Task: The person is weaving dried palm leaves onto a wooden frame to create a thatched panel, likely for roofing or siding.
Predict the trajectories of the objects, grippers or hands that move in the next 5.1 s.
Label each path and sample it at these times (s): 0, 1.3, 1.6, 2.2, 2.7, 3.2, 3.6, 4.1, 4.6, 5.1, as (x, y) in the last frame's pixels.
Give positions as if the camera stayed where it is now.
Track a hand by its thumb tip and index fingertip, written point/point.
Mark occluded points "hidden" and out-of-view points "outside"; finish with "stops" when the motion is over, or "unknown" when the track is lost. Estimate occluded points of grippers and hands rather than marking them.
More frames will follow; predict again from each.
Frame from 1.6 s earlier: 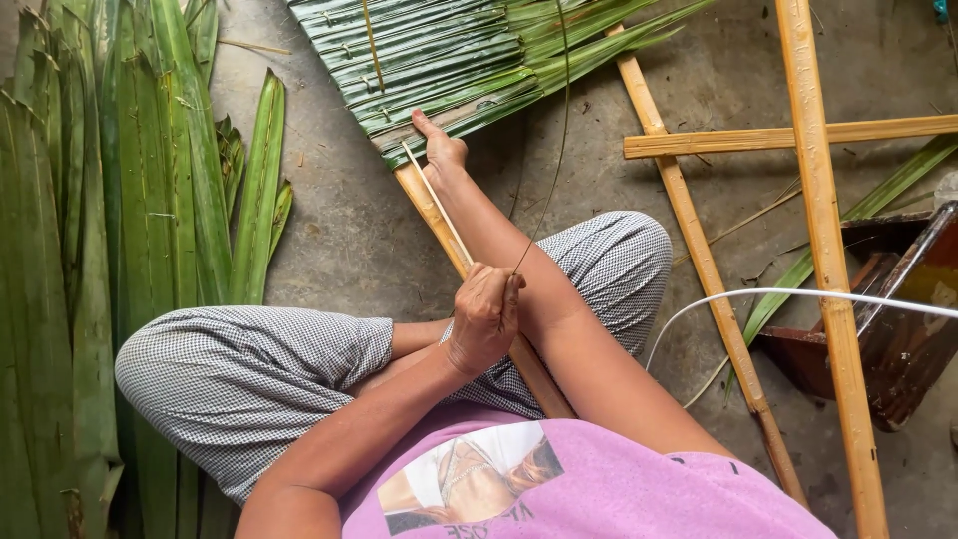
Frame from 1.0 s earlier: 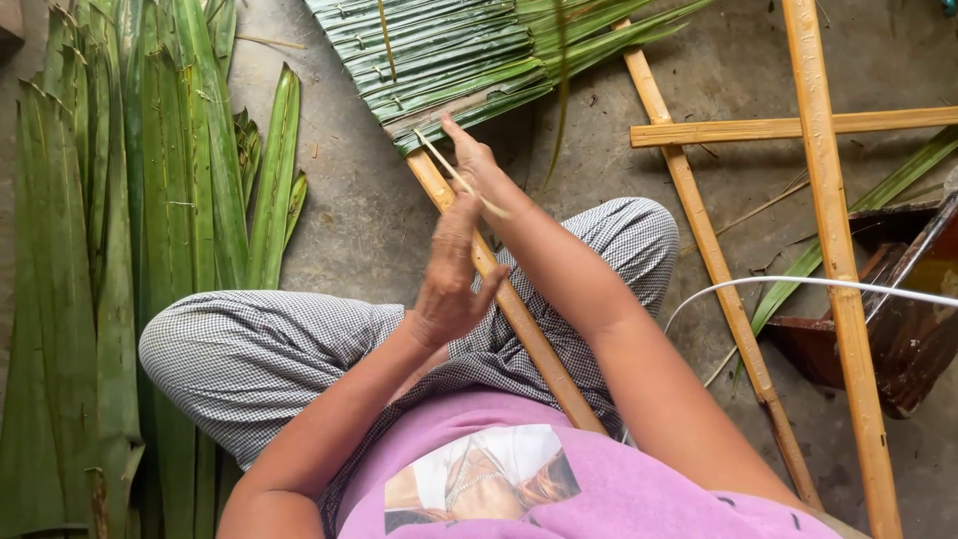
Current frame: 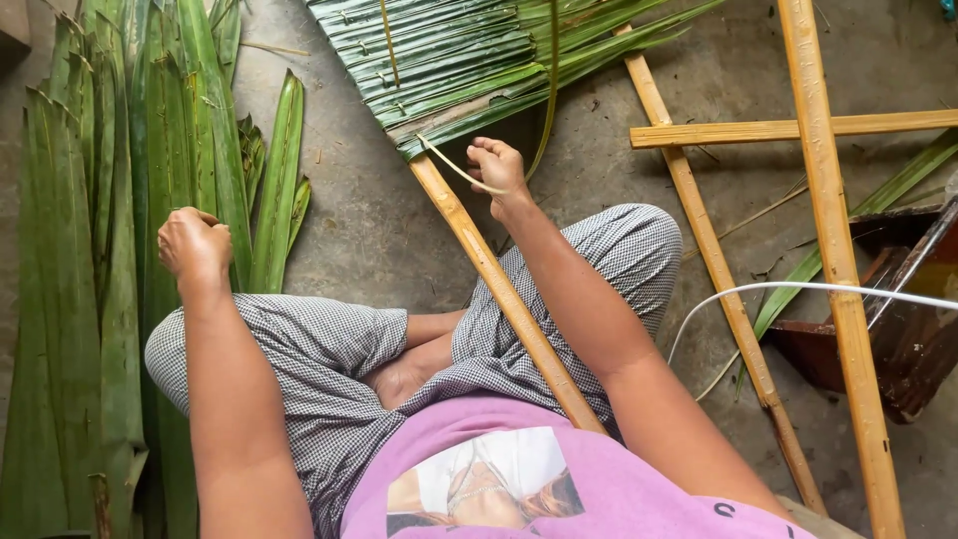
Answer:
long green palm leaves: (277, 190) (274, 189) (276, 190) (209, 161) (191, 158) (180, 161) (131, 186) (150, 184) (111, 171) (118, 213)
thatched leaf panel on bamboo slat: (446, 63) (446, 63) (446, 63) (446, 63) (446, 63) (446, 63) (446, 63) (447, 54) (457, 41) (452, 41)
thin yellowish binding strip: (516, 186) (513, 172) (514, 175) (512, 173) (510, 156) (513, 165) (514, 161) (513, 133) stops
left hand: (216, 234)/(216, 226) (287, 234)/(247, 227) (285, 235)/(246, 224) (207, 201)/(203, 199) (218, 202)/(187, 175) (232, 197)/(180, 175) (148, 189)/(119, 163) (157, 205)/(151, 201) (115, 185)/(114, 185) (132, 207)/(118, 210)
right hand: (473, 150)/(471, 141) (464, 147)/(472, 141) (462, 147)/(472, 140) (461, 146)/(465, 138) (461, 144)/(466, 135) (459, 146)/(465, 137) (436, 170)/(441, 186) (422, 165)/(427, 172) (435, 150)/(442, 145) (437, 169)/(449, 170)

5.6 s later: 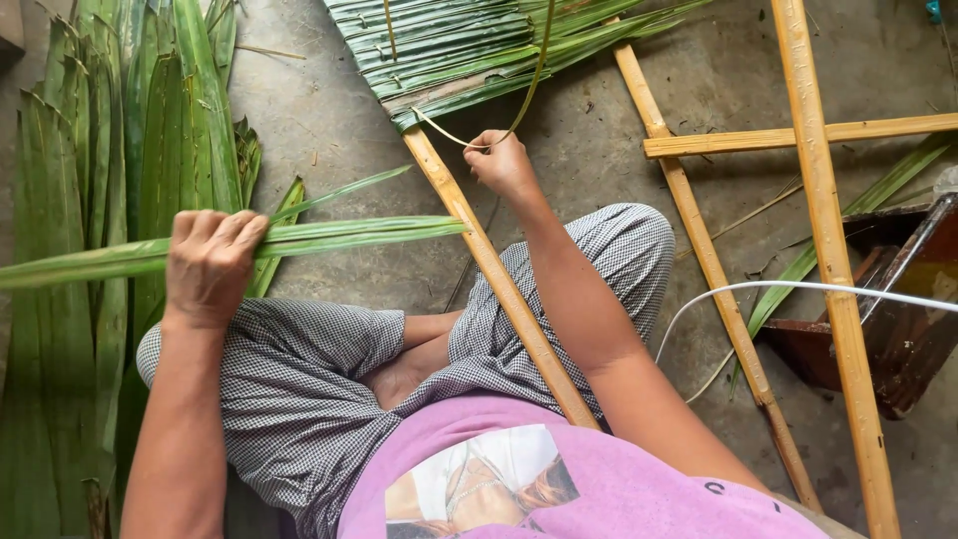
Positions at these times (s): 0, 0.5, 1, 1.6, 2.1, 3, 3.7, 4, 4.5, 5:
long green palm leaves: (187, 252) (313, 176) (321, 178) (313, 211) (329, 207) (317, 199) (315, 192) stops
thin yellowish binding strip: (501, 139) (531, 84) stops
left hand: (257, 223)/(265, 216) (400, 132)/(403, 136) (440, 170)/(422, 131) (451, 169)/(423, 138) (381, 150)/(378, 141) (400, 141)/(404, 130) (408, 132)/(406, 127) (426, 155)/(409, 126) stops
right hand: (471, 158)/(468, 160) (476, 147)/(472, 145) (495, 97)/(476, 102) (502, 95)/(485, 115) (458, 125)/(463, 123) (461, 130)/(465, 136) (476, 112)/(483, 119) (479, 107)/(488, 112) (485, 101)/(494, 110) (449, 111)/(459, 121)

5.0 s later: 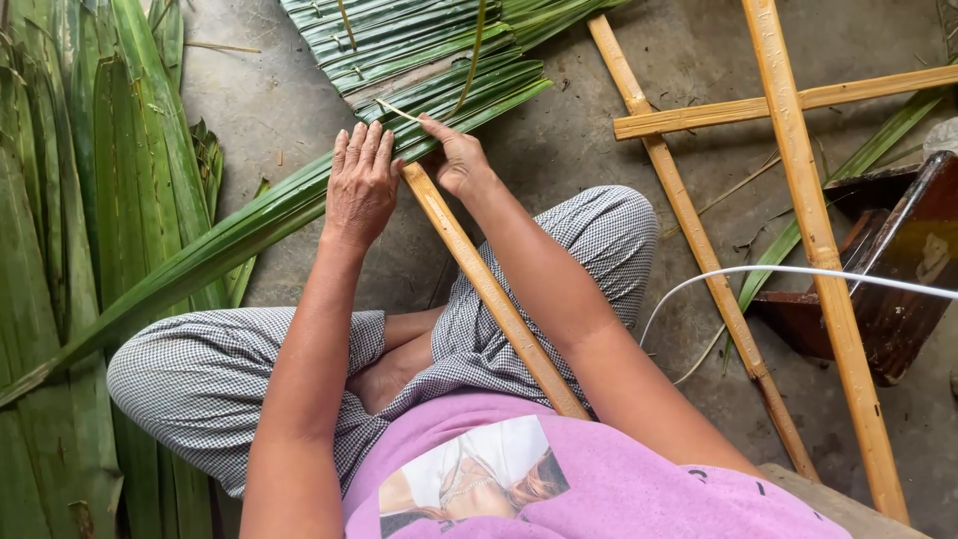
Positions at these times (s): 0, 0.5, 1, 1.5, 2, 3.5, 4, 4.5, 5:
long green palm leaves: (292, 202) (285, 199) (284, 202) (285, 216) (305, 230) (501, 69) (498, 101) (490, 105) (488, 100)
left hand: (403, 158)/(388, 132) (366, 149)/(355, 150) (351, 155)/(349, 165) (351, 157)/(352, 165) (400, 134)/(381, 164) (381, 131)/(384, 132) (378, 125)/(380, 134) (366, 145)/(358, 131) (363, 141)/(353, 127)
right hand: (421, 111)/(434, 120) (413, 117)/(424, 121) (414, 118)/(423, 125) (412, 119)/(423, 127) (416, 121)/(426, 128) (459, 75)/(475, 118) (459, 92)/(463, 117) (459, 96)/(473, 122) (453, 90)/(468, 116)

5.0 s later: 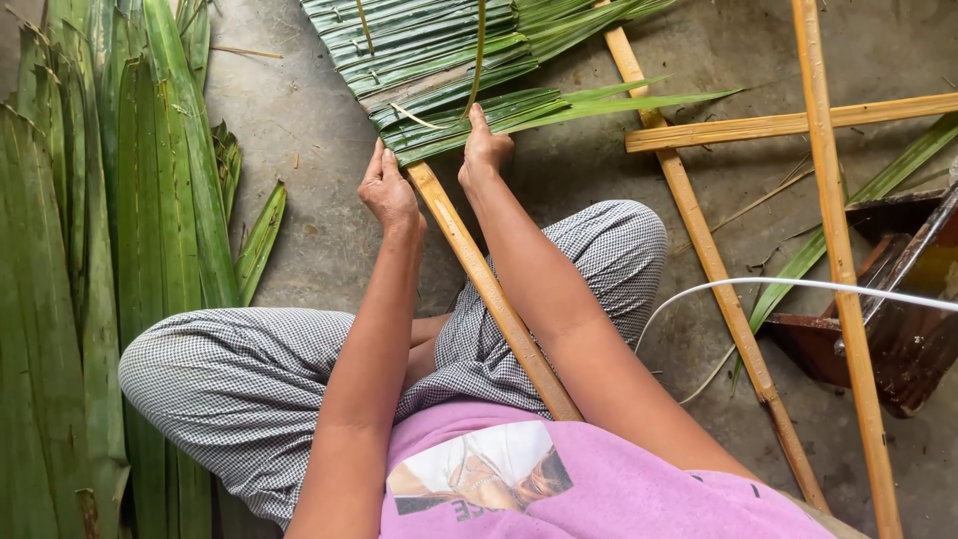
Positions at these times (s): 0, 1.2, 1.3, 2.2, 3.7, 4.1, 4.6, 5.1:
long green palm leaves: (506, 114) (502, 106) (502, 107) (505, 113) (503, 103) (504, 99) (501, 96) (509, 92)
left hand: (382, 151)/(373, 137) (382, 147)/(379, 129) (382, 147)/(379, 129) (383, 145)/(377, 135) (379, 125)/(383, 154) (380, 124)/(387, 136) (370, 120)/(367, 132) (358, 42)/(355, 23)
right hand: (472, 103)/(485, 128) (475, 93)/(475, 125) (475, 92)/(475, 126) (473, 100)/(481, 127) (458, 93)/(458, 116) (420, 105)/(426, 129) (419, 107)/(427, 122) (423, 106)/(422, 110)

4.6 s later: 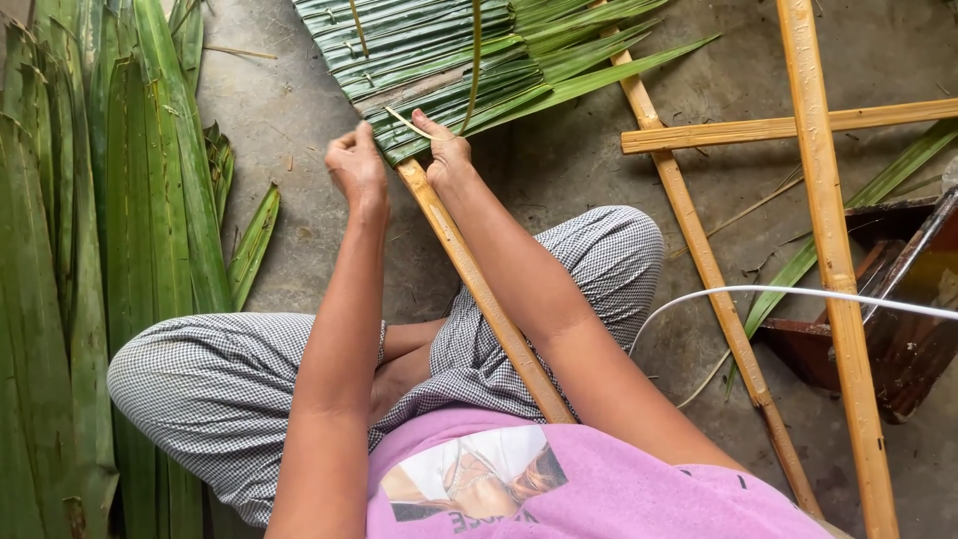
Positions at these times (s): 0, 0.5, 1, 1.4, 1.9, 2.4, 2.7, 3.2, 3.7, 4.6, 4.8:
thin yellowish binding strip: (470, 111) (470, 111) (461, 116) (466, 105) (443, 153) (540, 208) (553, 233) (620, 219) (624, 207) (592, 242) (573, 194)
left hand: (366, 121)/(363, 133) (354, 43)/(351, 24) (354, 30)/(354, 26) (336, 3)/(338, 3) (371, 82)/(373, 82) (377, 102)/(380, 100) (381, 104)/(382, 106) (390, 112)/(386, 116) (390, 112)/(389, 116) (400, 111)/(389, 113) (362, 114)/(359, 100)

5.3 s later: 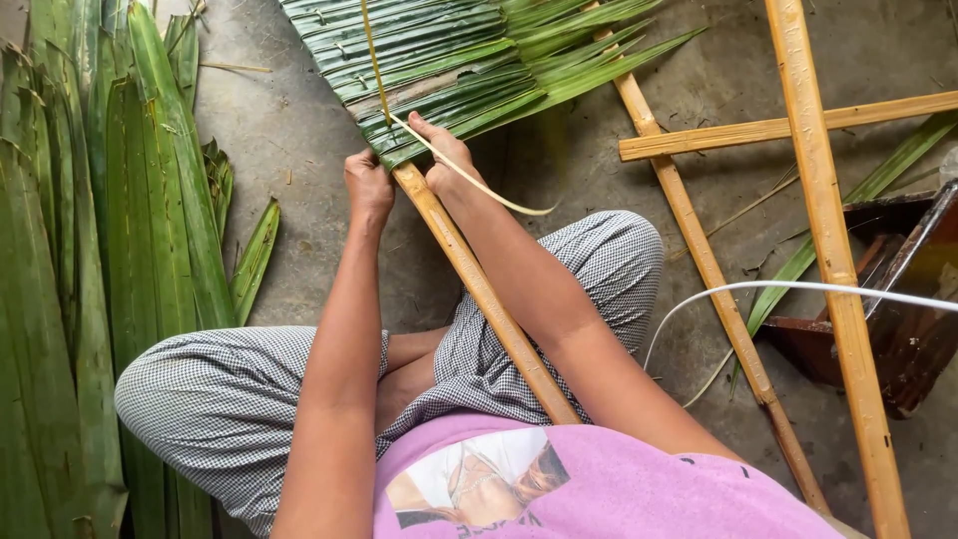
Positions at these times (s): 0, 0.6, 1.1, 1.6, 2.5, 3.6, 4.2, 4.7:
left hand: (401, 156)/(401, 162) (342, 160)/(344, 151) (383, 157)/(388, 163) (395, 158)/(397, 172) (404, 159)/(402, 174) (362, 163)/(361, 152) (407, 145)/(400, 144) (386, 124)/(387, 128)
right hand: (404, 109)/(415, 124) (406, 104)/(413, 116) (407, 104)/(418, 121) (402, 103)/(416, 122) (390, 104)/(418, 129) (400, 108)/(424, 132) (403, 114)/(427, 137) (408, 119)/(427, 139)

